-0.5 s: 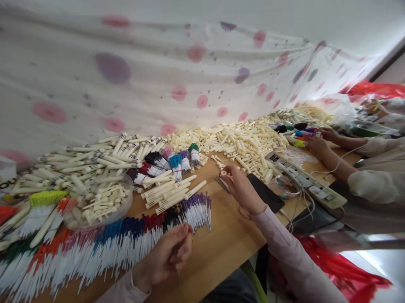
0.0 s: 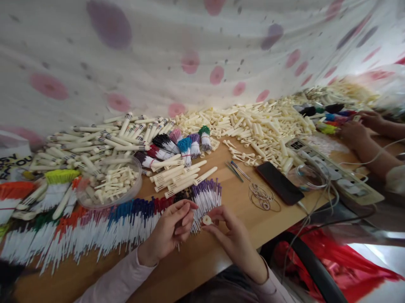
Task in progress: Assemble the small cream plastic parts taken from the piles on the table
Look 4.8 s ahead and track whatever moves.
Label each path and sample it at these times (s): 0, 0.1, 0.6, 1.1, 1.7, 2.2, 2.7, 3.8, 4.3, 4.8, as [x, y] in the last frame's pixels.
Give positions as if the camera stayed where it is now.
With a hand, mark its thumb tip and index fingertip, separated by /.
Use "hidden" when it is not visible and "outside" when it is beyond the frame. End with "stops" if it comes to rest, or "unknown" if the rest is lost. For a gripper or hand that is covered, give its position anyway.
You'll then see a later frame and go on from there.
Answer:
left hand: [194, 205]/[197, 209] [195, 209]/[200, 212] [200, 216]/[209, 213] [197, 214]/[206, 212] [198, 216]/[198, 218] [196, 217]/[194, 222] [189, 203]/[191, 220] [196, 219]/[195, 234] [196, 221]/[196, 234] [196, 216]/[191, 233]
right hand: [203, 224]/[208, 221] [203, 223]/[206, 220] [206, 219]/[202, 214] [202, 222]/[205, 238] [207, 216]/[209, 257] [200, 226]/[198, 231] [205, 223]/[204, 226] [206, 229]/[205, 233] [202, 225]/[207, 238] [209, 222]/[206, 229]

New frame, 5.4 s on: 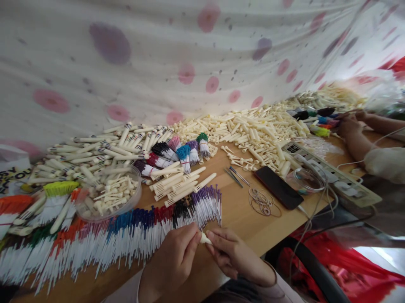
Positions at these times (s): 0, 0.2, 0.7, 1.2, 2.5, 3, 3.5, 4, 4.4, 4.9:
small cream plastic stem with round head: [204, 238] [202, 234] [205, 239] [205, 237] [204, 238] [204, 241] [210, 234] [204, 244] [205, 247] [208, 248]
left hand: [198, 233]/[196, 251] [197, 228]/[195, 246] [200, 236]/[198, 254] [200, 231]/[197, 250] [200, 235]/[193, 253] [198, 236]/[193, 256] [202, 236]/[203, 243] [209, 249]/[203, 258] [205, 248]/[197, 258] [202, 246]/[201, 274]
right hand: [206, 229]/[210, 251] [206, 236]/[208, 244] [208, 234]/[214, 253] [209, 239]/[210, 245] [210, 239]/[214, 252] [207, 239]/[215, 261] [214, 234]/[209, 251] [215, 244]/[208, 239] [210, 245]/[216, 263] [215, 245]/[217, 261]

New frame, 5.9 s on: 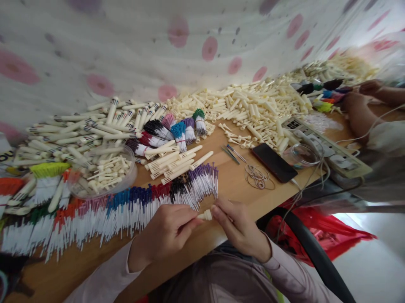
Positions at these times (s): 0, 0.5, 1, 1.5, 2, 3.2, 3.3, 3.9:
small cream plastic stem with round head: [206, 215] [205, 215] [206, 213] [205, 215] [199, 206] [177, 159] [171, 151] [149, 132]
left hand: [199, 217]/[195, 231] [199, 217]/[196, 225] [198, 217]/[196, 219] [198, 217]/[200, 220] [203, 209]/[202, 209] [172, 145]/[164, 172] [165, 136]/[158, 166] [135, 119]/[143, 150]
right hand: [215, 209]/[221, 225] [211, 208]/[219, 225] [207, 202]/[217, 220] [217, 215]/[210, 215] [211, 206]/[207, 210] [186, 162]/[182, 174] [179, 154]/[180, 169] [154, 127]/[170, 147]

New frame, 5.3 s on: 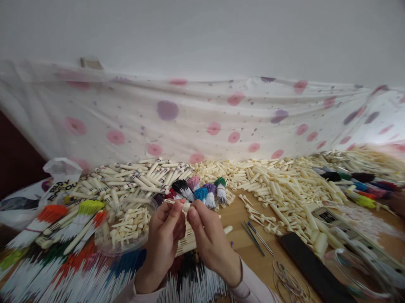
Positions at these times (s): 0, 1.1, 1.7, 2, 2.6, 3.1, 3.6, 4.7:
small cream plastic stem with round head: hidden hidden hidden [239, 194] [229, 207] [224, 292] [215, 300] outside
left hand: [182, 202]/[182, 209] [184, 205]/[185, 209] [91, 194]/[83, 204] [144, 195]/[143, 191] [194, 229]/[192, 233] [196, 278]/[200, 286] [198, 283]/[199, 296] [202, 292]/[197, 296]
right hand: [189, 207]/[194, 226] [192, 204]/[199, 220] [162, 216]/[164, 216] [236, 195]/[238, 193] [228, 208]/[226, 211] [223, 300]/[219, 288] outside/[206, 294] outside

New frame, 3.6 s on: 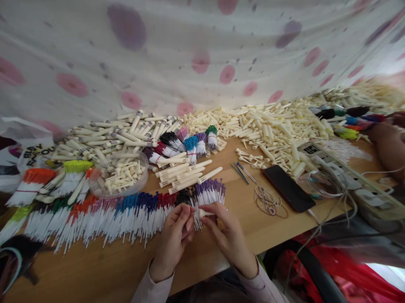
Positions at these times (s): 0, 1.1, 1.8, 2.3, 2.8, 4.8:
small cream plastic stem with round head: [205, 214] [202, 220] [198, 221] [196, 224] stops
left hand: [190, 205]/[192, 213] [193, 210]/[191, 213] [188, 211]/[187, 213] [185, 211]/[185, 213] [183, 211]/[185, 214] [181, 211]/[183, 215]
right hand: [201, 218]/[197, 211] [201, 223]/[203, 225] [237, 200]/[239, 192] unknown

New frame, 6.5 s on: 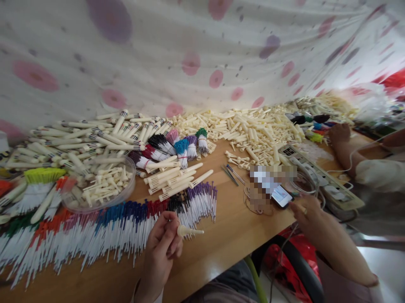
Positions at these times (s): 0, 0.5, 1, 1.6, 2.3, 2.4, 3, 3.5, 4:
small cream plastic stem with round head: [188, 231] [187, 232] [187, 232] [199, 233] [195, 229] stops
left hand: [176, 219]/[177, 223] [175, 221]/[176, 224] [175, 220]/[176, 222] [190, 221]/[187, 225] [185, 220]/[183, 222] stops

